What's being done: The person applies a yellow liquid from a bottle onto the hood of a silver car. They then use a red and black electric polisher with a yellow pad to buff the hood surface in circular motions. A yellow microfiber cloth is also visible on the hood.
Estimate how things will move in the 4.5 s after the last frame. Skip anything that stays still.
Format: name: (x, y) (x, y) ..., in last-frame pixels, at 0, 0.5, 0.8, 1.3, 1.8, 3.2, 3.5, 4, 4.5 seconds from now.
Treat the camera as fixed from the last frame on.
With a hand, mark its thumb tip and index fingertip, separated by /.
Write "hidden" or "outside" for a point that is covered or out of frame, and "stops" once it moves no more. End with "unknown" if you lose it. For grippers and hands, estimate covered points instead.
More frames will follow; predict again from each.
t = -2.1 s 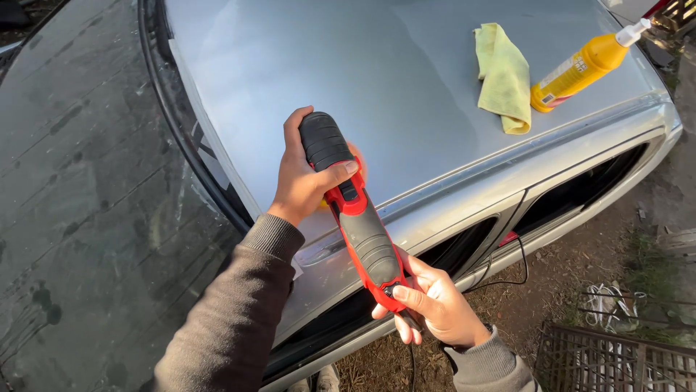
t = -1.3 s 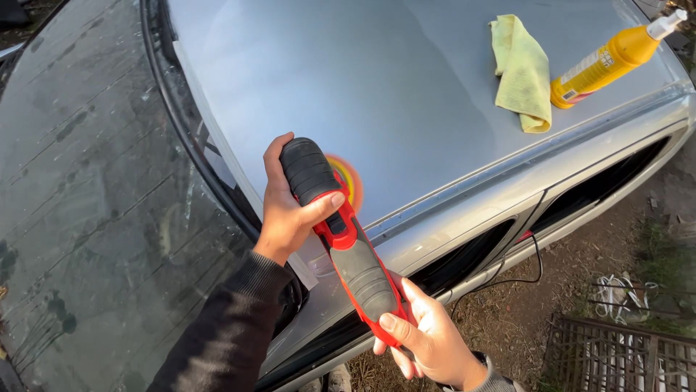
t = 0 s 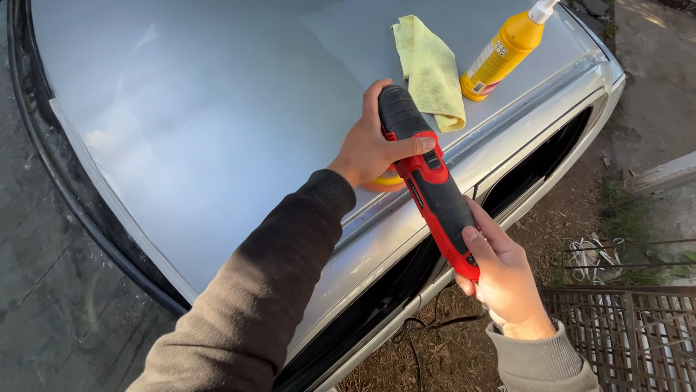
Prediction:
red and black electric polisher: (425, 174) (374, 195) (324, 236) (243, 307) (182, 246) (344, 100) (292, 116) (202, 172) (128, 194)
left hand: (427, 145)/(385, 81) (369, 166)/(326, 97) (306, 220)/(263, 148) (211, 266)/(169, 218) (151, 198)/(123, 162) (320, 347)/(309, 314) (321, 342)/(304, 304) stops
right hand: (463, 230)/(456, 201) (420, 250)/(411, 216) (382, 298)/(376, 253) (299, 363)/(300, 303) (224, 315)/(239, 259) (372, 145)/(385, 101) (328, 163)/(336, 116) (260, 218)/(257, 164) (188, 236)/(178, 179)

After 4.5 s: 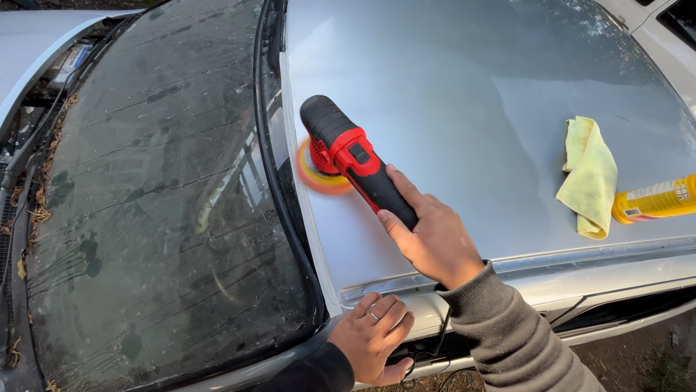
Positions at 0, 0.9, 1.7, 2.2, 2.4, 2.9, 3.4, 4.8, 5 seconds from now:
red and black electric polisher: (353, 158) (400, 137) (499, 120) (506, 135) (476, 134) (347, 120) (315, 80) (449, 64) (474, 72)
left hand: (408, 364)/(406, 317) (407, 201)/(372, 150) (505, 81)/(487, 50) (520, 88)/(512, 59) (484, 82)/(479, 55) (346, 68)/(344, 40) (305, 30)/(304, 6) (455, 24)/(462, 7) (486, 31)/(493, 15)
right hand: (382, 215)/(392, 165) (421, 192)/(439, 145) (507, 171)/(533, 135) (529, 186)/(505, 188) (499, 181)/(478, 188) (361, 187)/(350, 176) (329, 156)/(322, 127) (411, 146)/(425, 129) (430, 147)/(444, 136)

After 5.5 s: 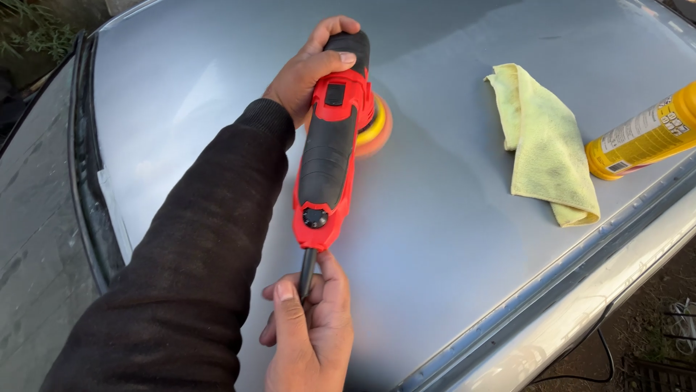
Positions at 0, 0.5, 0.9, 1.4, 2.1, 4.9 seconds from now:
red and black electric polisher: (335, 125) (125, 271) (102, 360) (331, 314) (436, 349) hidden
left hand: (341, 60)/(350, 30) (102, 197)/(105, 149) (60, 281)/(47, 229) (296, 215)/(277, 166) (433, 252)/(416, 189) unknown
right hand: (292, 285)/(324, 243) outside outside outside outside unknown

